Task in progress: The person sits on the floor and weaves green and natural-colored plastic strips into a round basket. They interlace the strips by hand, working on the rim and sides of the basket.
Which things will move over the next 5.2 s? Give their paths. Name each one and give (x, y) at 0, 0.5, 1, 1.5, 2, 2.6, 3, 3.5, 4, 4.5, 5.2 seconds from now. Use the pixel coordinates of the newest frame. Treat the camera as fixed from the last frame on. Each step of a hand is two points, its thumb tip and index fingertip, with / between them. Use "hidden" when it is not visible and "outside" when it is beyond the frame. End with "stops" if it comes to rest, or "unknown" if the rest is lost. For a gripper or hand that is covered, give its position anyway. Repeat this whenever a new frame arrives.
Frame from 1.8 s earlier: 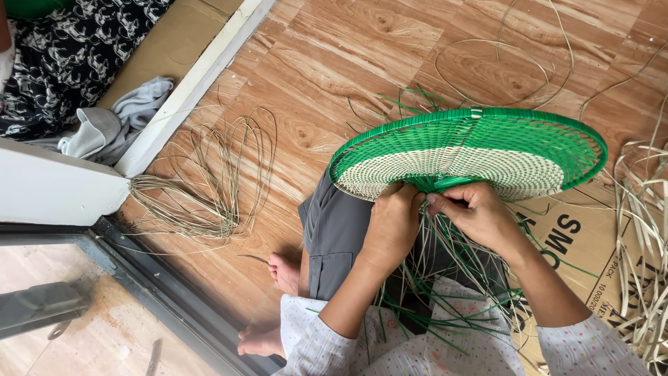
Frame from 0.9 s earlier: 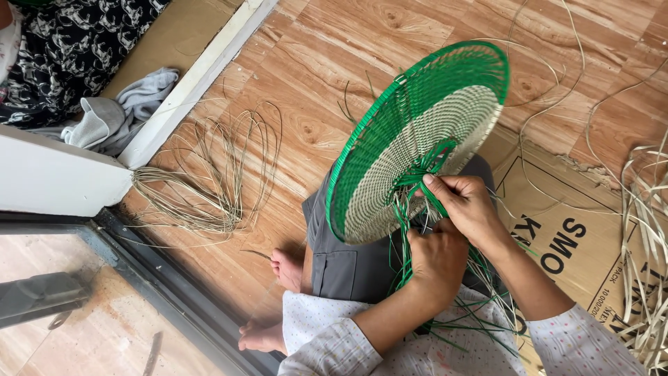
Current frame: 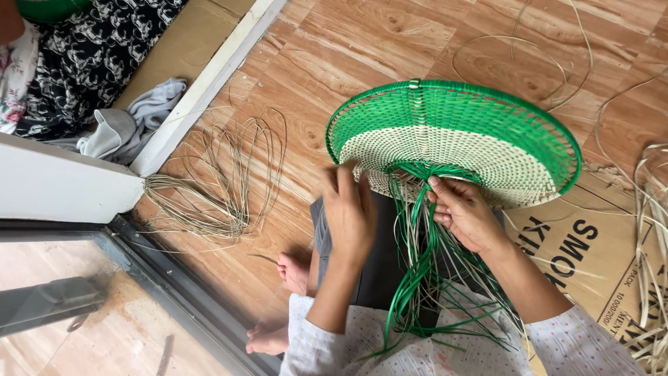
round green and cream woven basket piece: (444, 146) (442, 158) (447, 150) (457, 170) (430, 179) (403, 110) (404, 100) (447, 140) (431, 172) (434, 181) (463, 190)
left hand: (363, 173)/(357, 166) (402, 187)/(410, 197) (394, 208)/(407, 212) (468, 246)/(456, 240) (484, 258)/(475, 257) (446, 136)/(440, 148) (459, 151)/(453, 155) (525, 228)/(498, 242) (471, 229)/(450, 230) (487, 282)/(486, 283) (472, 302)/(466, 300)
right hand: (430, 177)/(426, 191) (427, 186)/(421, 202) (430, 180)/(425, 204) (438, 204)/(444, 212) (428, 208)/(441, 226) (417, 153)/(425, 154) (420, 152)/(413, 149) (439, 180)/(434, 189) (429, 217)/(421, 226) (421, 230)/(417, 233) (446, 235)/(448, 243)

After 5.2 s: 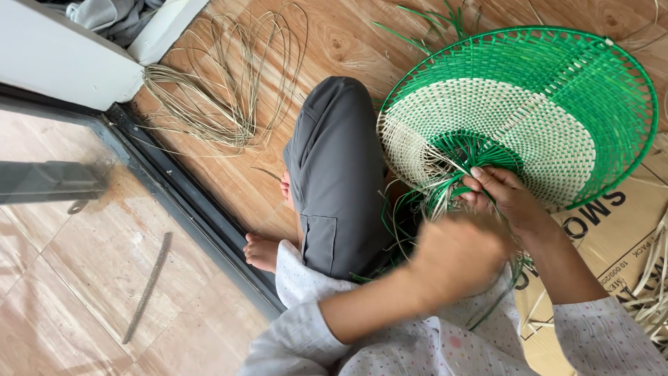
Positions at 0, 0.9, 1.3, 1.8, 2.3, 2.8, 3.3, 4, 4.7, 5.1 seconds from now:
round green and cream woven basket piece: (514, 120) (483, 89) (493, 94) (496, 96) (492, 109) (492, 122) (481, 98) (475, 81) (470, 103) (477, 113)
left hand: (494, 239)/(487, 237) (441, 154)/(452, 159) (469, 144)/(469, 148) (464, 146)/(465, 151) (449, 152)/(450, 167) (448, 159)/(429, 182) (461, 141)/(436, 176) (439, 136)/(420, 161) (444, 141)/(427, 160) (430, 149)/(430, 155)
right hand: (475, 172)/(475, 181) (464, 146)/(465, 174) (460, 159)/(451, 174) (467, 158)/(460, 180) (465, 164)/(463, 195) (459, 177)/(454, 185) (470, 155)/(468, 148) (454, 142)/(459, 166) (452, 160)/(447, 171) (452, 155)/(478, 182)

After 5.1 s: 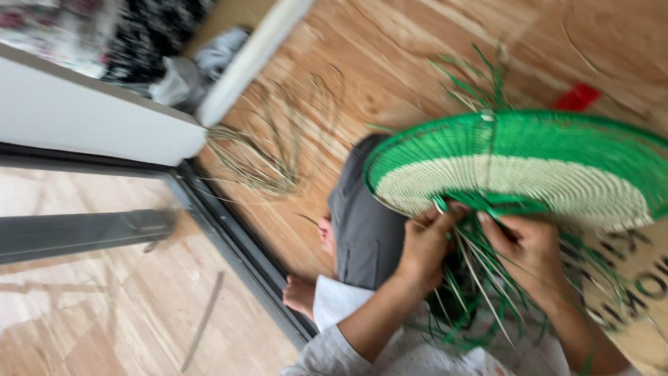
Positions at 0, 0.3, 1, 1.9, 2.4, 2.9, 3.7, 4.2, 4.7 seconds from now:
round green and cream woven basket piece: (506, 174) (508, 176) (513, 178) (526, 54) (553, 47) (590, 37) (483, 135) (489, 139) (485, 142)
left hand: (460, 208)/(459, 215) (457, 215)/(466, 215) (473, 220)/(478, 228) (481, 139)/(517, 129) unknown
right hand: (482, 217)/(512, 246) (484, 221)/(488, 250) (496, 222)/(490, 237) (535, 123)/(594, 188) unknown

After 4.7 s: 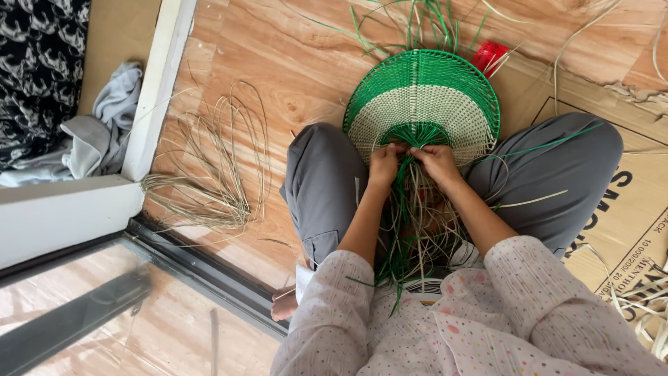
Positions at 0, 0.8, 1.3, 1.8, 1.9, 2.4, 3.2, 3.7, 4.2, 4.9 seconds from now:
left hand: (391, 144)/(403, 148) (397, 150)/(406, 154) (423, 139)/(412, 146) (422, 145)/(407, 161) (416, 147)/(406, 157) (405, 146)/(404, 152) (391, 144)/(396, 153) (405, 142)/(385, 150) (402, 141)/(388, 149) (406, 141)/(402, 151)
right hand: (412, 149)/(413, 156) (410, 156)/(412, 157) (426, 134)/(421, 136) (423, 144)/(419, 154) (417, 149)/(414, 160) (416, 147)/(415, 160) (416, 148)/(409, 154) (467, 200)/(477, 222) (568, 201)/(555, 210) (407, 156)/(412, 157)

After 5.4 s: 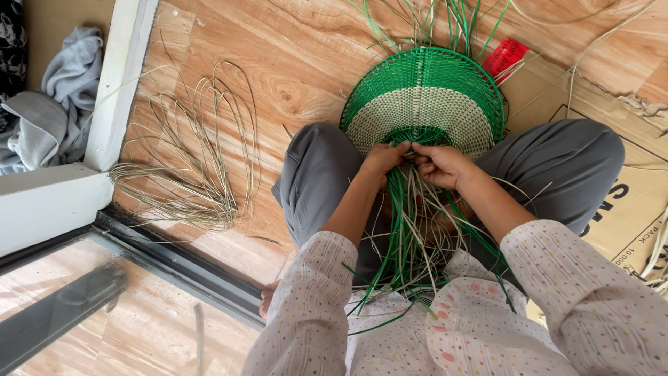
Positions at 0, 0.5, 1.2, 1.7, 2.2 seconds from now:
left hand: (406, 140)/(397, 149) (395, 149)/(388, 166) (377, 146)/(378, 154) (379, 150)/(378, 148) (409, 162)/(417, 169)
right hand: (409, 142)/(413, 148) (406, 146)/(414, 152) (406, 147)/(415, 153) (404, 153)/(410, 154) (399, 151)/(407, 163)

